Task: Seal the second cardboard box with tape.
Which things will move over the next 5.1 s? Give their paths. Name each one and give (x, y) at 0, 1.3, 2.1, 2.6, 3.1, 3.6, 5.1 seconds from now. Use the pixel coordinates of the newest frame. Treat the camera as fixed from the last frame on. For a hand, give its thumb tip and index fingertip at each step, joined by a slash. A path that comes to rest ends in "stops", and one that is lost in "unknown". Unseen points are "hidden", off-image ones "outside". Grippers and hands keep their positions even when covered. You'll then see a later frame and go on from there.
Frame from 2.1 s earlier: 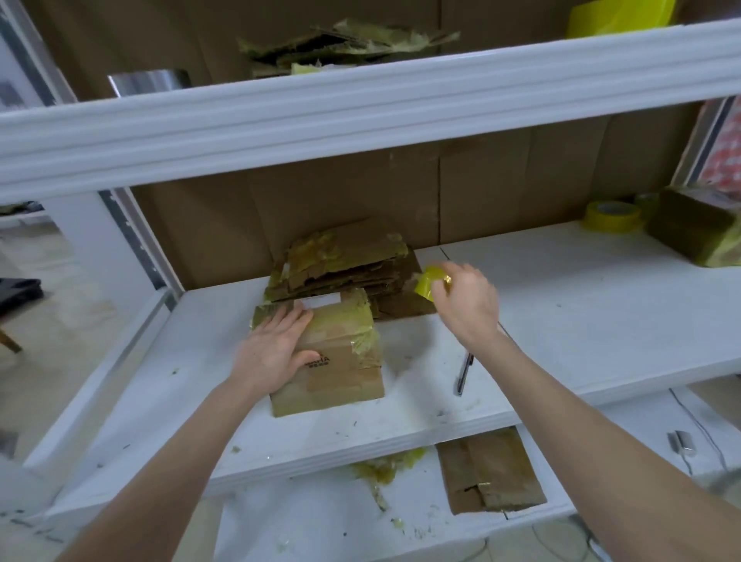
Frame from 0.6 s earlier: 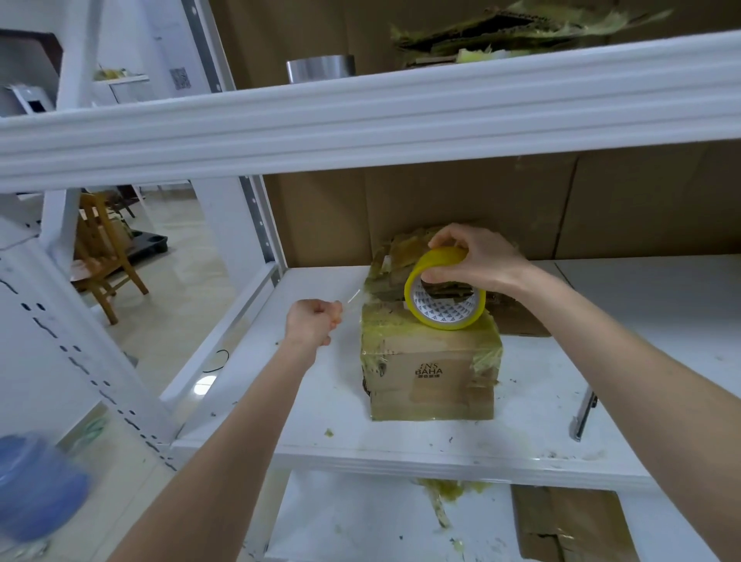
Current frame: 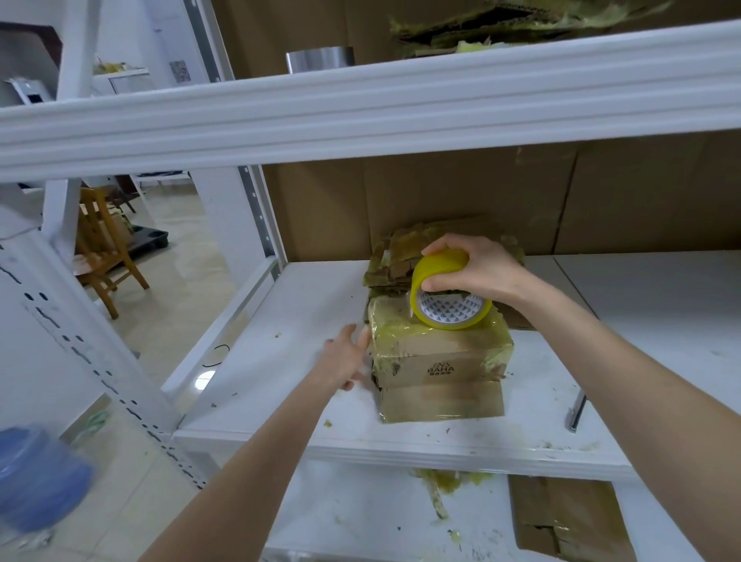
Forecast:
small taped cardboard box: (440, 357) (422, 374) (419, 375) (420, 374) (420, 372) (423, 370) (420, 351)
yellow tape roll: (450, 290) (436, 311) (463, 316) (485, 320) (480, 317) (518, 338) (539, 337)
left hand: (362, 325)/(355, 325) (397, 369)/(384, 312) (394, 370)/(388, 312) (412, 369)/(400, 305) (425, 372)/(419, 310) (424, 368)/(421, 312) (478, 359)/(472, 312)
right hand: (419, 282)/(420, 252) (434, 332)/(446, 311) (471, 318)/(468, 285) (487, 312)/(474, 272) (480, 307)/(490, 277) (503, 297)/(503, 293) (514, 308)/(513, 308)

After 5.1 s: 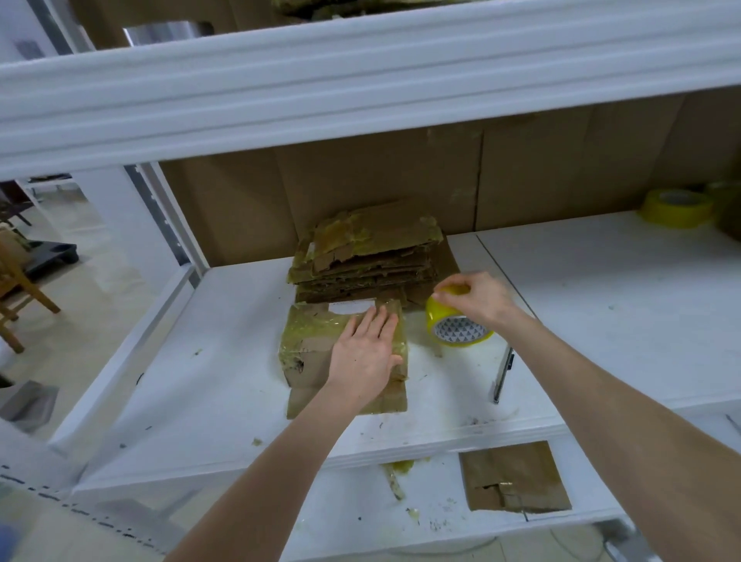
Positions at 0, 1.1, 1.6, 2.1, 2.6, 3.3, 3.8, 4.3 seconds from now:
small taped cardboard box: (343, 350) (355, 352) (365, 360) (342, 350) (349, 351) stops
yellow tape roll: (459, 317) (457, 324) (457, 324) (456, 309) (454, 330) (457, 333) stops
slim metal utility knife: (502, 373) (502, 373) (502, 373) (502, 373) (502, 373) (430, 388) (411, 288) (398, 292)
left hand: (404, 348)/(394, 302) (431, 361)/(437, 345) (439, 353)/(430, 327) (396, 341)/(385, 312) (431, 357)/(423, 329) (417, 405)/(421, 395) (392, 309)/(400, 322) (386, 302)/(384, 308)

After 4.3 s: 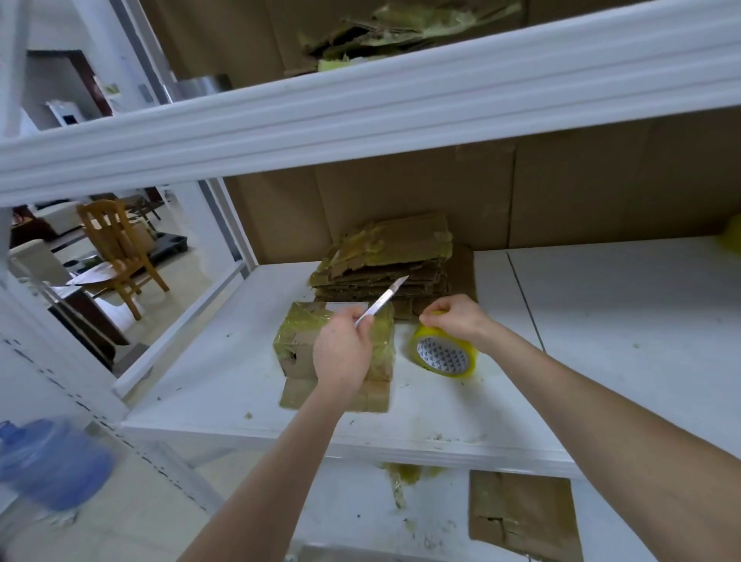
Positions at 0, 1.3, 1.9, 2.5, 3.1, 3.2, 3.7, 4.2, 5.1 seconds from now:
small taped cardboard box: (330, 350) (330, 350) (330, 350) (330, 350) (332, 358) (330, 358) (324, 355) (324, 355) (345, 355)
yellow tape roll: (443, 350) (460, 345) (450, 344) (495, 334) (486, 341) (482, 341) (464, 346) (463, 343) (473, 337)
slim metal utility knife: (380, 301) (400, 328) (406, 332) (445, 333) (473, 390) stops
left hand: (361, 309)/(363, 314) (381, 343)/(394, 319) (384, 357)/(398, 341) (429, 346)/(433, 328) (389, 330)/(396, 309) (389, 334)/(399, 311) (429, 303)/(426, 296) (436, 308)/(439, 310) (309, 314)/(316, 294)
right hand: (417, 315)/(421, 315) (436, 309)/(437, 315) (440, 312)/(434, 319) (495, 290)/(491, 291) (485, 295)/(484, 299) (482, 296)/(480, 301) (460, 300)/(459, 306) (455, 305)/(454, 307) (441, 324)/(434, 298)

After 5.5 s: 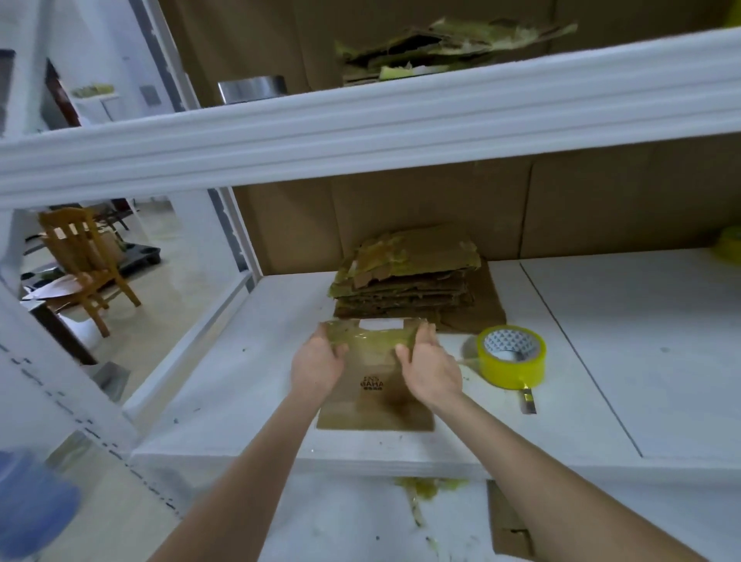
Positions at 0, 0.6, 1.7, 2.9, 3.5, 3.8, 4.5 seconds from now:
small taped cardboard box: (374, 371) (343, 386) (374, 360) (384, 363) (373, 390) stops
yellow tape roll: (511, 356) (511, 356) (511, 356) (460, 334) (445, 342) (426, 351) (442, 376)
left hand: (339, 341)/(325, 329) (351, 372)/(313, 355) (375, 357)/(360, 330) (396, 355)/(386, 327) (404, 307)/(405, 316) (364, 324)/(368, 338) (309, 368)/(311, 378)
right hand: (402, 340)/(427, 317) (383, 357)/(416, 354) (390, 360)/(404, 384) (462, 328)/(457, 320) (436, 328)/(441, 337) (410, 350)/(438, 362) (426, 357)/(436, 354)

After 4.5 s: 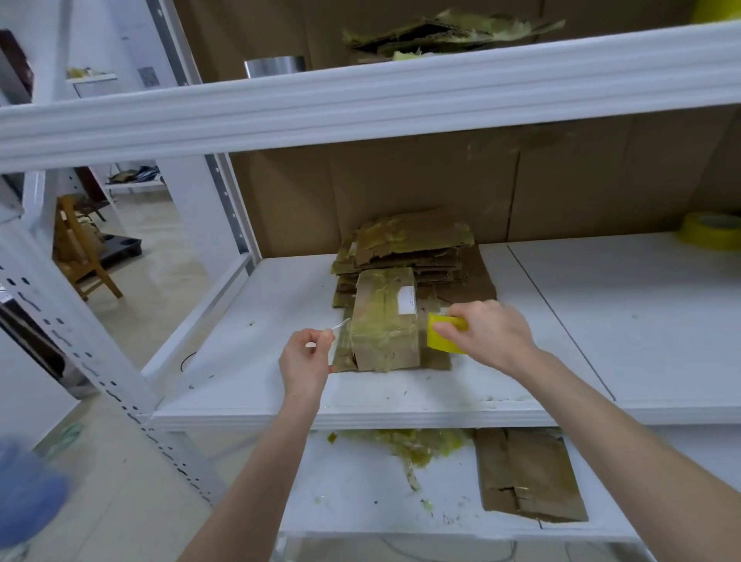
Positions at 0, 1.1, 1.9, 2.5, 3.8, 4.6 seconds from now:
yellow tape roll: (447, 333) (438, 334) (452, 340) (442, 344) (470, 338) (467, 340)
slim metal utility knife: (511, 350) (511, 350) (505, 320) (427, 314) (418, 307) hidden
left hand: (324, 330)/(327, 339) (391, 351)/(403, 328) (401, 344)/(408, 317) (414, 296)/(425, 312) (403, 322)/(403, 310) (422, 362)/(430, 338)
right hand: (434, 314)/(441, 315) (426, 321)/(438, 322) (509, 331)/(509, 339) (425, 321)/(424, 321) (461, 325)/(457, 319) (463, 317)/(458, 325)

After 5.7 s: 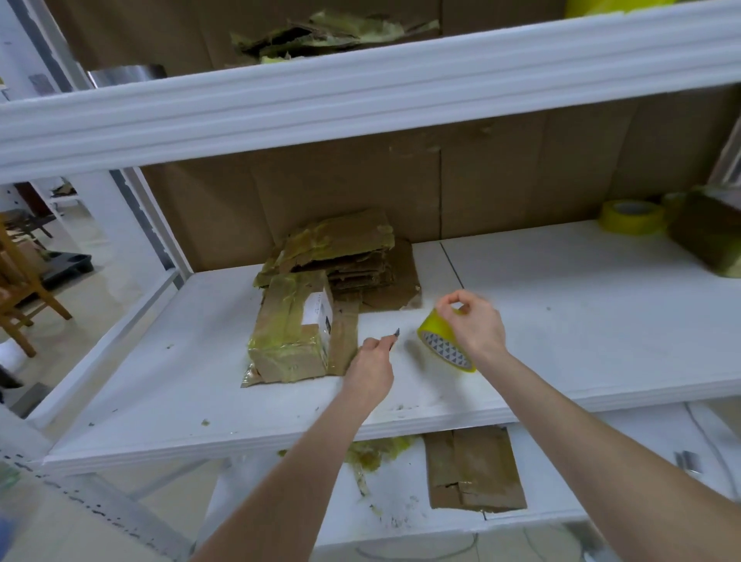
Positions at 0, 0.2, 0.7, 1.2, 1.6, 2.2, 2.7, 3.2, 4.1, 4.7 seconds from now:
small taped cardboard box: (295, 328) (295, 328) (295, 328) (295, 328) (295, 328) (287, 326) (289, 325) (287, 324) (285, 321) (251, 357)
yellow tape roll: (448, 341) (460, 343) (424, 349) (435, 341) (437, 348) stops
slim metal utility knife: (393, 340) (386, 356) (386, 356) (386, 356) (386, 356) (386, 356) (386, 356) (386, 356) (374, 344) (372, 331)
left hand: (380, 358)/(393, 335) (388, 319)/(397, 313) (404, 327)/(403, 314) (356, 322)/(364, 317) (226, 366)/(238, 345) (270, 350)/(251, 323) (272, 348)/(256, 322) (262, 334)/(265, 328) (303, 317)/(284, 291) (218, 368)/(254, 348)
right hand: (440, 299)/(440, 306) (450, 303)/(448, 310) (411, 316)/(411, 323) (427, 329)/(425, 319) (362, 348)/(363, 330) (292, 351)/(333, 319) (300, 347)/(329, 320) (303, 332)/(329, 315) (350, 359)/(358, 353) (341, 324)/(348, 315)

